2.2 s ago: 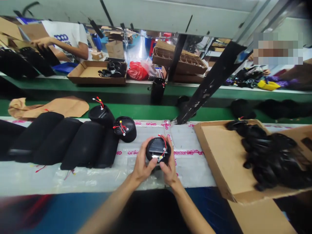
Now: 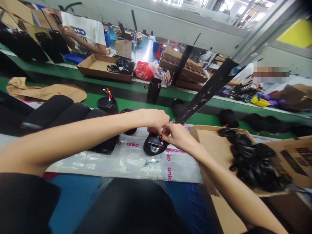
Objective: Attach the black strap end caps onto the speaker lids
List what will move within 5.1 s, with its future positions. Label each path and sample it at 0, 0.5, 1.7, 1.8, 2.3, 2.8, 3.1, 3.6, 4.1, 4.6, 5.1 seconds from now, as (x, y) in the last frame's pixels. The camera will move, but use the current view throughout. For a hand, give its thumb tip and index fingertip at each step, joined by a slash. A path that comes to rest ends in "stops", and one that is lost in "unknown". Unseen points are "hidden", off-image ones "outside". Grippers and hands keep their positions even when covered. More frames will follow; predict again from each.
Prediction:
black end cap with strap: hidden hidden (228, 127) (205, 135) (169, 145) (169, 142) (176, 139) (177, 140) (178, 141) (176, 141) (171, 141)
left hand: (156, 134)/(156, 133) (155, 131)/(153, 133) (159, 151)/(158, 138) (157, 146)/(158, 137) (159, 138)/(159, 137) (168, 146)/(169, 141) (166, 139)/(169, 140) (165, 136)/(166, 138) (167, 138)/(165, 142) (161, 146)/(160, 139) (161, 139)/(159, 140)
right hand: (164, 135)/(163, 137) (161, 133)/(159, 135) (224, 123)/(223, 129) (206, 133)/(208, 139) (168, 149)/(170, 145) (179, 138)/(166, 133) (184, 139)/(171, 129) (182, 143)/(174, 130) (182, 146)/(178, 131) (180, 143)/(174, 130) (174, 143)/(170, 130)

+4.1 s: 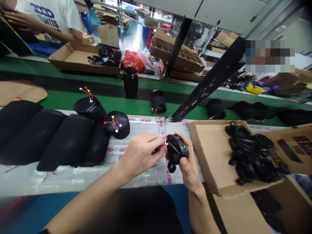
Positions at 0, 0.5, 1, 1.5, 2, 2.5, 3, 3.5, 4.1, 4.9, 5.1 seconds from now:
black cylindrical speaker with wires: (156, 150) (148, 151) (150, 151) (151, 150) (144, 150) (147, 154) (148, 152) (149, 155) (148, 153) (147, 153) (146, 153)
black end cap with strap: (176, 148) (174, 149) (169, 150) (165, 152) (159, 150) (148, 150) stops
left hand: (164, 146)/(162, 151) (157, 157)/(156, 149) (157, 148)/(155, 149) (155, 149)/(158, 149) (149, 150)/(151, 151) (144, 166)/(144, 136) (139, 142)/(146, 136) (136, 150)/(143, 137) (140, 149)/(142, 141) (140, 144)/(152, 137) (141, 146)/(149, 132)
right hand: (183, 155)/(176, 134) (181, 153)/(171, 134) (173, 155)/(166, 135) (161, 166)/(166, 136) (151, 168)/(160, 137) (142, 167)/(163, 134) (159, 150)/(162, 136) (159, 153)/(159, 142) (160, 154)/(159, 143) (159, 151)/(155, 140) (168, 151)/(159, 137)

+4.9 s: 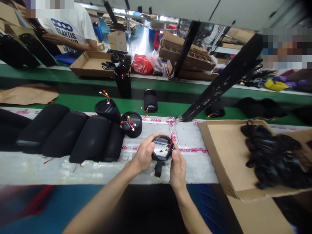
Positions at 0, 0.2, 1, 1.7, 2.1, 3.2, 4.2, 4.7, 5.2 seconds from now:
black cylindrical speaker with wires: (161, 150) (160, 150) (171, 103) (164, 85) stops
black cylindrical speaker with wires: (151, 100) (151, 100) (146, 101) (158, 142) (162, 147) (162, 149) (163, 143) (158, 140) (157, 141)
black end cap with strap: (162, 147) (162, 147) (177, 94) (166, 74) stops
black end cap with strap: hidden hidden hidden hidden hidden hidden hidden (281, 150) (177, 151)
left hand: (155, 141)/(165, 135) (156, 143)/(162, 130) (158, 92)/(155, 89) (158, 159)/(179, 112) (159, 161)/(154, 133) (161, 155)/(157, 135) (172, 151)/(166, 135) (168, 144)/(166, 135) (168, 145)/(166, 137)
right hand: (172, 149)/(168, 138) (181, 148)/(171, 135) (162, 110)/(173, 100) (170, 111)/(162, 102) (153, 162)/(165, 138) (164, 153)/(169, 138) (210, 144)/(207, 137) (263, 139)/(264, 146) (188, 152)/(183, 140)

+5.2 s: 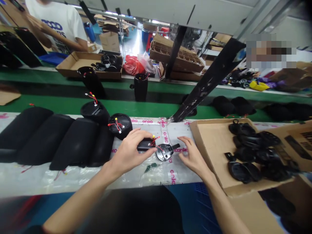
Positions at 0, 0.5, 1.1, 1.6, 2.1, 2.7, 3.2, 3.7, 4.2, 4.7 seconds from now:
black cylindrical speaker with wires: (145, 144) (145, 145) (146, 146) (145, 147) (144, 146) (146, 145) (150, 145) (144, 148) (139, 147) (143, 149)
black end cap with strap: (165, 152) (161, 149) (168, 139) (167, 146) (173, 139) (162, 140) (160, 143) (158, 142) (137, 142) (141, 143)
left hand: (155, 147)/(154, 139) (157, 148)/(153, 135) (155, 141)/(156, 139) (155, 142)/(155, 139) (157, 143)/(156, 144) (157, 140)/(156, 141) (158, 141)/(160, 142) (156, 143)/(158, 142) (127, 137)/(142, 129) (135, 138)/(143, 135)
right hand: (178, 153)/(173, 140) (168, 161)/(155, 146) (181, 139)/(168, 126) (169, 139)/(167, 144) (182, 143)/(169, 130) (167, 159)/(169, 132) (163, 166)/(167, 134) (169, 163)/(164, 131) (139, 158)/(152, 134) (152, 146)/(155, 138)

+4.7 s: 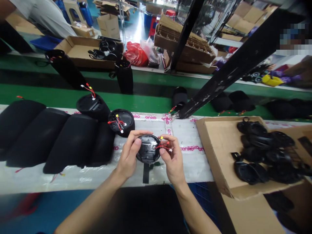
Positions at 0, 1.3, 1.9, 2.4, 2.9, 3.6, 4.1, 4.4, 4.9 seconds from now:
black cylindrical speaker with wires: (148, 151) (148, 158) (144, 161) (151, 102) (132, 78) stops
black cylindrical speaker with wires: (179, 98) (179, 98) (179, 98) (179, 98) (179, 98) (169, 171) (160, 152) (155, 155) (158, 157)
black end cap with strap: (148, 148) (149, 157) (142, 161) (156, 89) (132, 65) stops
left hand: (139, 138)/(148, 134) (139, 145)/(149, 136) (139, 146)/(150, 136) (113, 140)/(123, 112) (117, 136)/(129, 112) (156, 179)/(160, 130) (157, 167)/(146, 136) (151, 163)/(145, 139) (153, 164)/(148, 143)
right hand: (157, 147)/(160, 138) (160, 149)/(158, 147) (156, 166)/(154, 146) (147, 113)/(154, 98) (147, 90)/(154, 79) (173, 171)/(155, 150) (167, 161)/(168, 135) (156, 165)/(162, 138) (156, 165)/(163, 148)

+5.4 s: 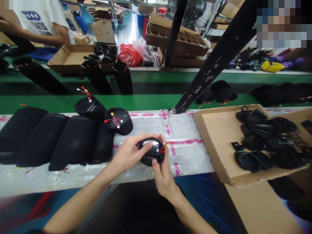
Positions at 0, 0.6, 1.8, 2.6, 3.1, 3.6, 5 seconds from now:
black end cap with strap: (248, 160) (248, 160) (248, 160) (248, 160) (248, 160) (257, 161) (185, 149)
left hand: (155, 143)/(160, 137) (154, 144)/(149, 133) (146, 142)/(142, 145) (148, 139)/(150, 141) (166, 147)/(164, 146) (159, 145)/(158, 141) (165, 151)/(166, 153)
right hand: (154, 160)/(162, 138) (155, 139)/(157, 142) (157, 139)/(157, 145) (162, 151)/(160, 151) (159, 152)/(156, 142) (236, 156)/(243, 163) (194, 164)/(180, 132)

